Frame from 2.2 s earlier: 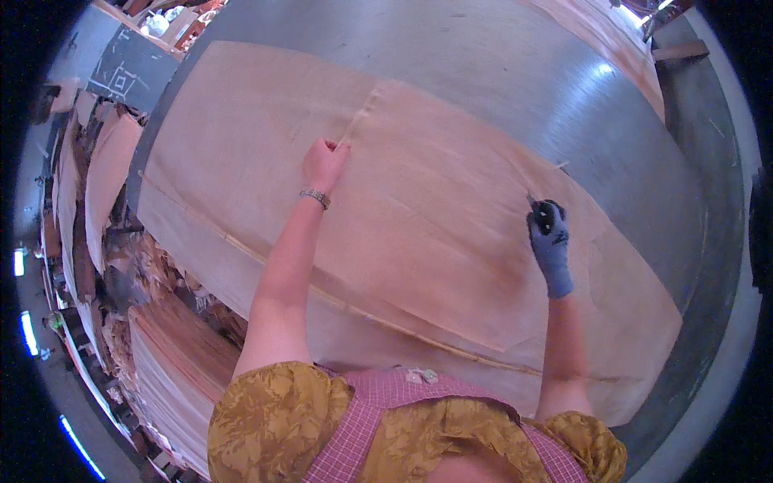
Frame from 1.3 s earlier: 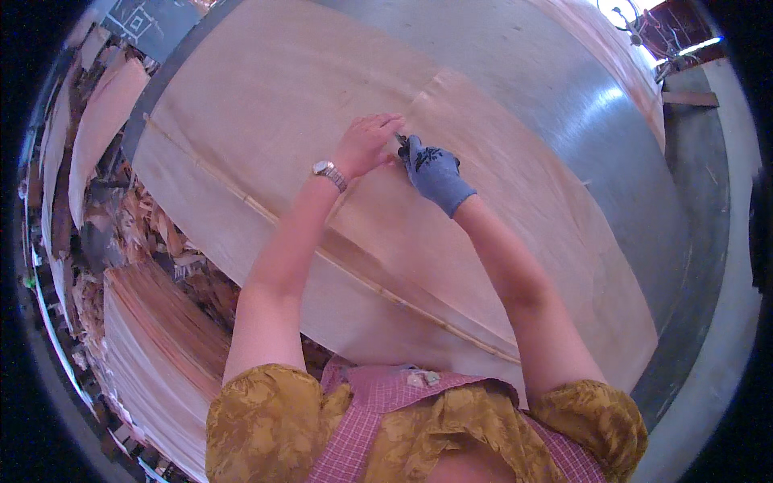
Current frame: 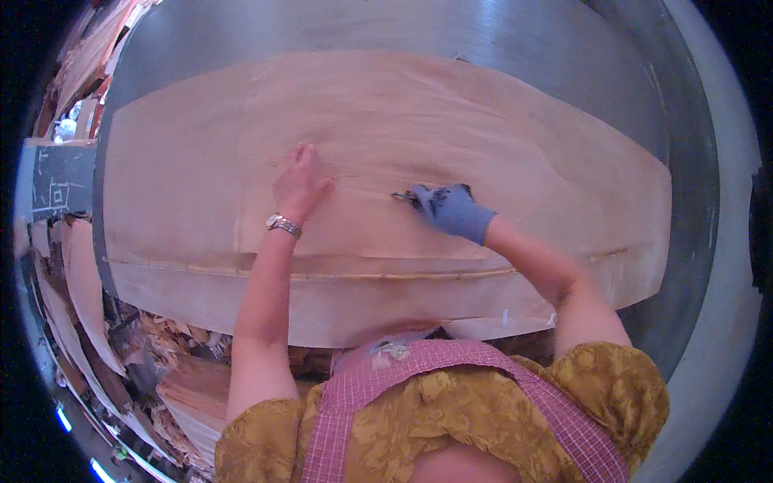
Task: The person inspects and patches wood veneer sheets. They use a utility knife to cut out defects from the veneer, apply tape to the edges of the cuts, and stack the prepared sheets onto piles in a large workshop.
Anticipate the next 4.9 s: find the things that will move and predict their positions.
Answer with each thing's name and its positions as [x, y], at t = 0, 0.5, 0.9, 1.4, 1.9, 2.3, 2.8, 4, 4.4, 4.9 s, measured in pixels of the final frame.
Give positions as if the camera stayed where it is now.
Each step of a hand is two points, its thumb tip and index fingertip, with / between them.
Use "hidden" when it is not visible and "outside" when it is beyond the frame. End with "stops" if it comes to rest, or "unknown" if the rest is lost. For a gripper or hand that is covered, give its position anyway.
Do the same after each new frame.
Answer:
utility knife: [407, 197] [421, 185] [523, 174] [553, 142] [516, 131] [540, 194] [526, 104] [520, 55] [505, 72] [325, 74]
left hand: [328, 181]/[313, 146] [398, 140]/[390, 110] [396, 144]/[389, 114] [420, 138]/[407, 110] [502, 125]/[504, 103] [500, 124]/[502, 103] [501, 123]/[505, 97] [506, 129]/[511, 101] [391, 109]/[386, 97] [332, 126]/[308, 108]
right hand: [421, 202]/[420, 194] [442, 191]/[438, 183] [534, 174]/[530, 172] [560, 152]/[560, 148] [526, 146]/[528, 138] [550, 211]/[548, 193] [535, 110]/[532, 101] [530, 65]/[522, 53] [514, 77]/[511, 74] [338, 73]/[336, 69]

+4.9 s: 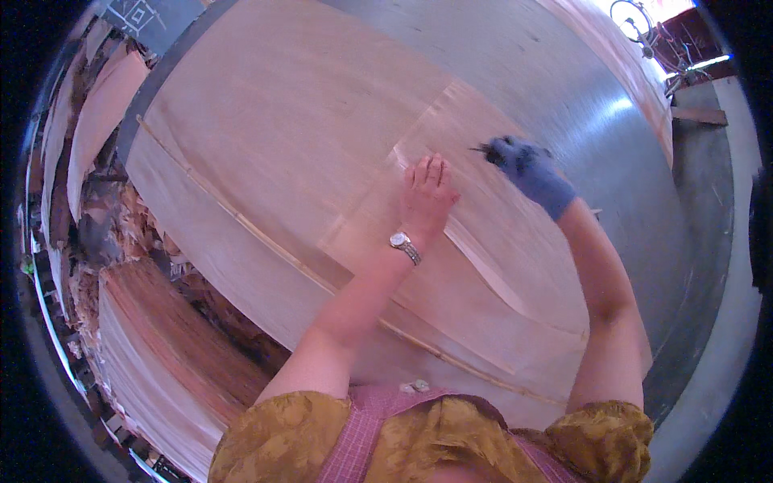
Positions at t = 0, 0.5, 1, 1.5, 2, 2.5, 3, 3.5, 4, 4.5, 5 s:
utility knife: [487, 150] [411, 141] [426, 140] [446, 118] [460, 98] [473, 92] [544, 201] [539, 226] [534, 220] [530, 211] [405, 250]
wide veneer offcut strip: [429, 290] [429, 290] [429, 290] [429, 290] [429, 290] [429, 290] [429, 290] [429, 290] [457, 295] [236, 270] [158, 298]
left hand: [455, 196]/[448, 164] [463, 201]/[450, 167] [468, 202]/[453, 152] [472, 208]/[462, 150] [462, 207]/[464, 151] [462, 209]/[463, 151] [470, 202]/[474, 140] [415, 286]/[443, 265] [418, 272]/[432, 260] [137, 318]/[134, 315] [114, 232]/[113, 232]
right hand: [499, 160]/[498, 153] [423, 133]/[418, 130] [436, 132]/[430, 128] [455, 116]/[450, 108] [470, 100]/[463, 92] [484, 90]/[479, 82] [550, 200]/[553, 180] [542, 234]/[545, 227] [536, 224]/[538, 221] [533, 215]/[536, 215] [410, 254]/[416, 248]

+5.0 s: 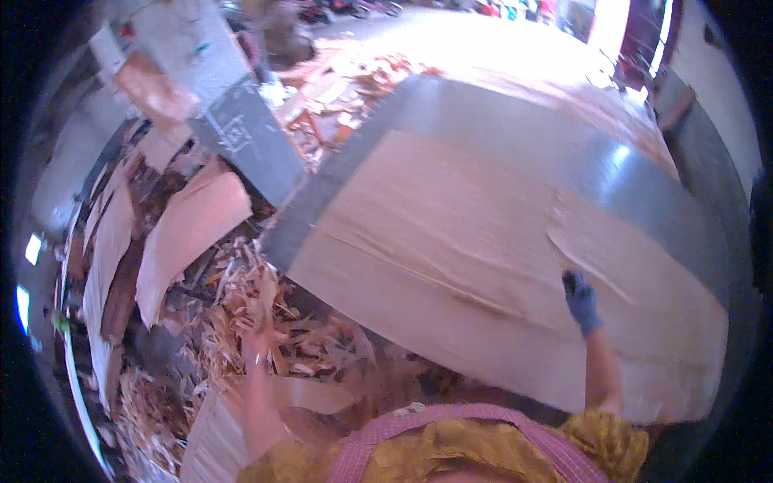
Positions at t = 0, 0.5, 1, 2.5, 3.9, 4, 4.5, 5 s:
utility knife: [569, 279] [450, 231] [286, 48] [464, 261] [646, 329] [645, 328] [690, 318] [686, 314]
white tape strip: hidden [264, 75] [279, 88] [369, 288] [644, 324] [644, 330] [676, 352] [674, 343]
left hand: [266, 323]/[260, 325] [244, 84]/[273, 87] [288, 96]/[300, 99] [409, 193]/[427, 206] [631, 332]/[644, 312] [632, 335]/[645, 316] [661, 336]/[672, 314] [665, 342]/[674, 315]
right hand: [573, 280]/[574, 275] [448, 232]/[455, 233] [279, 55]/[287, 46] [427, 249]/[446, 232] [643, 328]/[638, 331] [642, 328]/[637, 332] [686, 317]/[683, 317] [681, 312]/[678, 311]

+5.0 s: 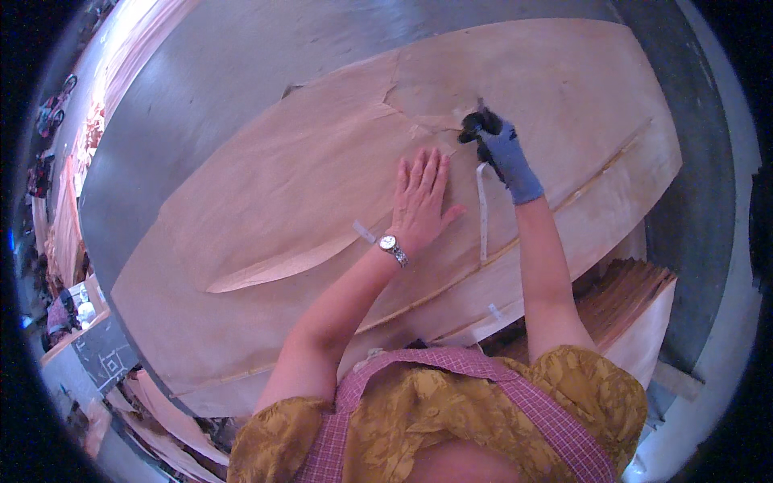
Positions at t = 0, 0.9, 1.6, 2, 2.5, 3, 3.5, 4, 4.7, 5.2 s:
utility knife: [486, 115] [471, 186] [435, 74] [416, 67] [423, 84] [444, 105] [317, 143] [174, 188] [189, 211] [196, 224]
white tape strip: [483, 199] [465, 171] [454, 126] [453, 123] [428, 132] [425, 121] [287, 171] [172, 214] [182, 239] [191, 254]
left hand: [462, 207]/[445, 155] [455, 192]/[467, 156] [398, 124]/[382, 92] [405, 109]/[401, 78] [363, 89]/[353, 69] [422, 143]/[413, 111] [248, 178]/[234, 165] [202, 216]/[182, 212] [176, 240]/[161, 232] [203, 258]/[192, 247]
right hand: [470, 122]/[464, 122] [473, 192]/[480, 188] [424, 87]/[424, 87] [412, 80]/[431, 75] [413, 102]/[417, 107] [436, 119]/[442, 121] [312, 161]/[315, 159] [177, 202]/[185, 186] [192, 225]/[196, 224] [202, 233]/[206, 230]

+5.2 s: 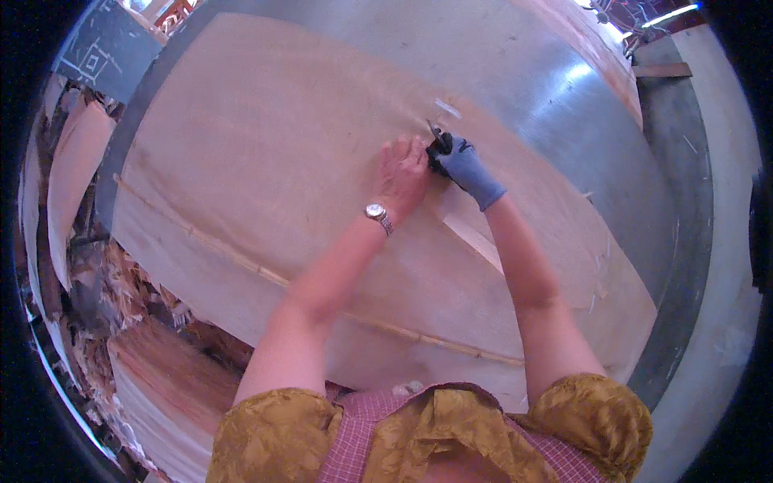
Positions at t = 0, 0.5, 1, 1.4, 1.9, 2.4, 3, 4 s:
utility knife: [438, 136] [505, 210] [494, 245] [490, 263] [360, 371] [247, 341] [143, 285] [103, 256]
large veneer sheet: [405, 242] [405, 242] [405, 242] [405, 242] [405, 242] [405, 242] [405, 242] [423, 235]
veneer patch piece: [529, 205] [529, 205] [529, 205] [529, 205] [529, 205] [529, 205] [529, 205] [404, 125]
long bamboo stick: [368, 321] [368, 321] [368, 321] [368, 321] [368, 321] [329, 229] [348, 293] [298, 315]
white tape strip: [428, 151] [484, 219] [467, 250] [466, 249] [466, 249] [466, 249] hidden hidden
left hand: [420, 165]/[423, 144] [437, 189]/[437, 168] [446, 251]/[471, 229] [434, 234]/[454, 204] [246, 195]/[238, 163] [198, 233]/[203, 222] [187, 198]/[203, 177] [225, 41]/[234, 31]
right hand: [433, 148]/[435, 150] [489, 215]/[489, 217] [475, 248]/[484, 256] [475, 264]/[486, 269] [347, 370]/[350, 367] [235, 338]/[240, 330] [140, 284]/[149, 257] [107, 250]/[107, 247]

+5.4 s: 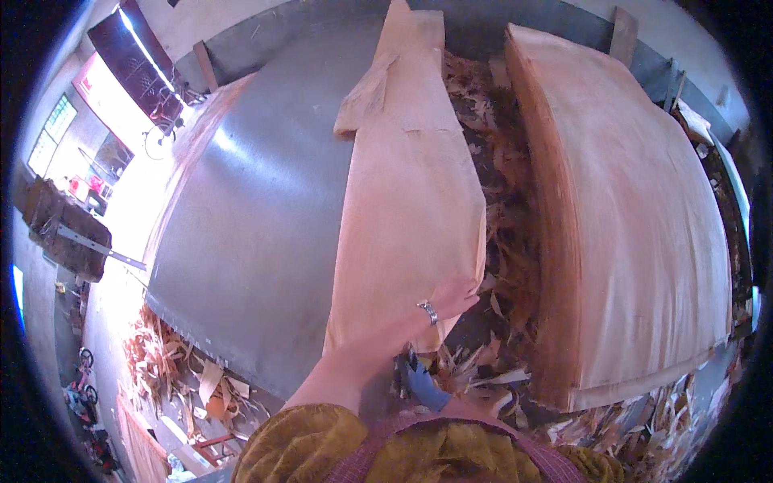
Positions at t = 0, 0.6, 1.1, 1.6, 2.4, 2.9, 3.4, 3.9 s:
utility knife: [412, 359] hidden hidden hidden [493, 333] [638, 384] [701, 358] [728, 351]
large veneer sheet: [411, 181] [412, 181] [418, 180] [411, 181] [420, 170] [550, 205] [626, 192] [659, 204]
veneer patch piece: hidden hidden hidden hidden hidden hidden [693, 139] [721, 174]
narrow folded veneer scrap: [365, 99] [365, 99] [377, 104] [370, 96] [283, 232] stops
left hand: [477, 300]/[469, 293] [398, 162]/[390, 142] [383, 136]/[378, 127] [360, 132]/[360, 127] [259, 322]/[248, 314] [444, 376]/[448, 390] [534, 310]/[534, 317] [623, 317]/[621, 319]
right hand: [406, 371]/[405, 357] [448, 378]/[453, 367] [462, 364]/[471, 356] [463, 366]/[474, 357] [482, 329]/[478, 333] [651, 368]/[650, 352] [708, 349]/[710, 332] [732, 337]/[728, 343]

